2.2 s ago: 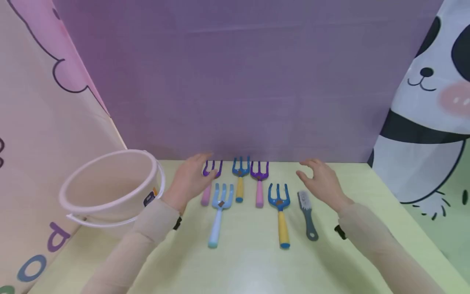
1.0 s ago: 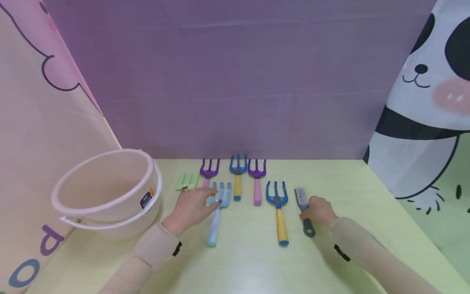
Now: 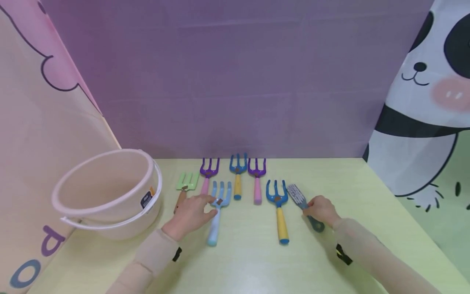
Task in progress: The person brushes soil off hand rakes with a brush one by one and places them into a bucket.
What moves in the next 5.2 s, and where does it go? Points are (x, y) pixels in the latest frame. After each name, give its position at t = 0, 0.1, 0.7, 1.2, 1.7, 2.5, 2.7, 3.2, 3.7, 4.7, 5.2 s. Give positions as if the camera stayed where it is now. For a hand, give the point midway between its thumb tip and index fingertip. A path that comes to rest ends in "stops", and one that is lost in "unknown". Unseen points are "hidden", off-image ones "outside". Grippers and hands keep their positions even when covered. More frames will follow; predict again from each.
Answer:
gray cleaning brush: (305, 208) (305, 207) (305, 205) (305, 202) (308, 194) (308, 196) (307, 196) (306, 197) stops
green hand rake with wooden handle: (184, 189) (184, 189) (184, 189) (184, 189) (184, 189) (185, 189) (185, 190) (186, 189) (183, 187) (189, 180) (209, 182)
left hand: (218, 205) (218, 206) (216, 209) (215, 211) (201, 201) (186, 198) (188, 200) (185, 197) (184, 192) (188, 184) (205, 187)
right hand: (308, 212) (308, 211) (305, 212) (305, 208) (307, 195) (306, 198) (306, 197) (305, 198) stops

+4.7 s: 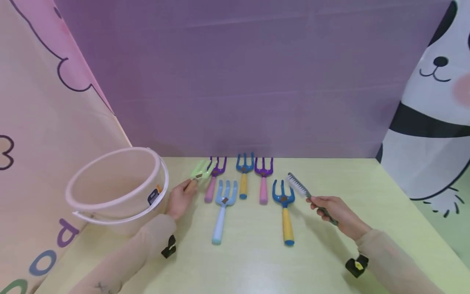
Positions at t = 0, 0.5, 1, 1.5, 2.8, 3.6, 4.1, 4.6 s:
gray cleaning brush: (311, 199) (309, 199) (301, 195) (280, 194) (274, 200) (277, 199) stops
green hand rake with wooden handle: (195, 178) (214, 181) (229, 190) (239, 196) (247, 202) (245, 202) (245, 199) (242, 197)
left hand: (195, 182) (211, 185) (224, 194) (235, 200) (242, 206) (241, 205) stops
right hand: (310, 198) (308, 199) (302, 198) (285, 198) (281, 201) (282, 202) stops

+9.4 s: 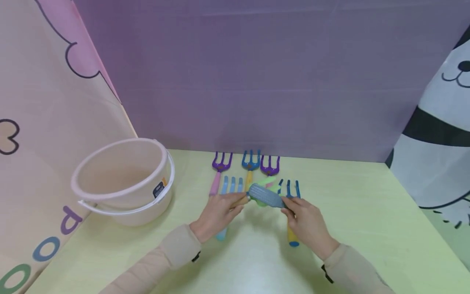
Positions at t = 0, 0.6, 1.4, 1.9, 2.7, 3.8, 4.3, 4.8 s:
gray cleaning brush: (278, 201) (282, 197) (283, 197) (283, 195) (288, 192) (304, 187) (303, 188) (291, 190)
green hand rake with wooden handle: (250, 197) (251, 197) (250, 199) (248, 199) (245, 196) (232, 182) (234, 187) (242, 189)
left hand: (247, 201) (248, 201) (247, 202) (245, 202) (243, 200) (229, 186) (229, 189) (237, 190)
right hand: (283, 204) (288, 199) (289, 199) (290, 199) (293, 198) (308, 193) (307, 194) (295, 195)

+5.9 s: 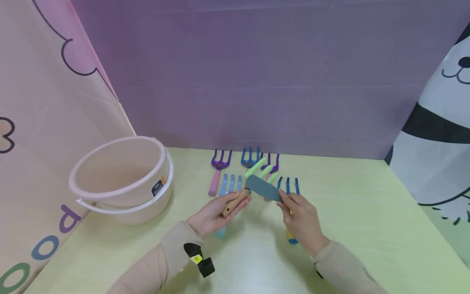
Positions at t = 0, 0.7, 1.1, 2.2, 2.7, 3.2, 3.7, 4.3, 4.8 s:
gray cleaning brush: (275, 194) (275, 192) (278, 190) (291, 187) (296, 187) (300, 187) stops
green hand rake with wooden handle: (248, 190) (248, 191) (249, 191) (237, 187) (229, 178) (223, 179) (222, 186) (178, 155) (107, 130)
left hand: (243, 191) (244, 193) (244, 193) (232, 189) (227, 183) (221, 181) (220, 190) (175, 163) (108, 133)
right hand: (279, 197) (281, 196) (283, 195) (294, 192) (301, 193) stops

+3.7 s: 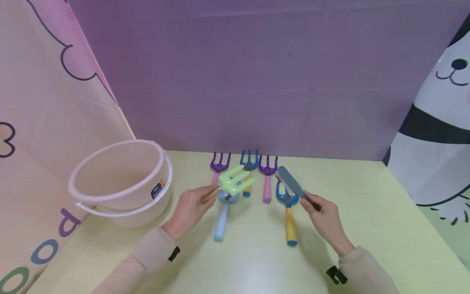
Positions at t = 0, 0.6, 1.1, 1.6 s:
green hand rake with wooden handle: (220, 188) (176, 158) (107, 133) (122, 158)
left hand: (218, 192) (174, 166) (107, 137) (121, 160)

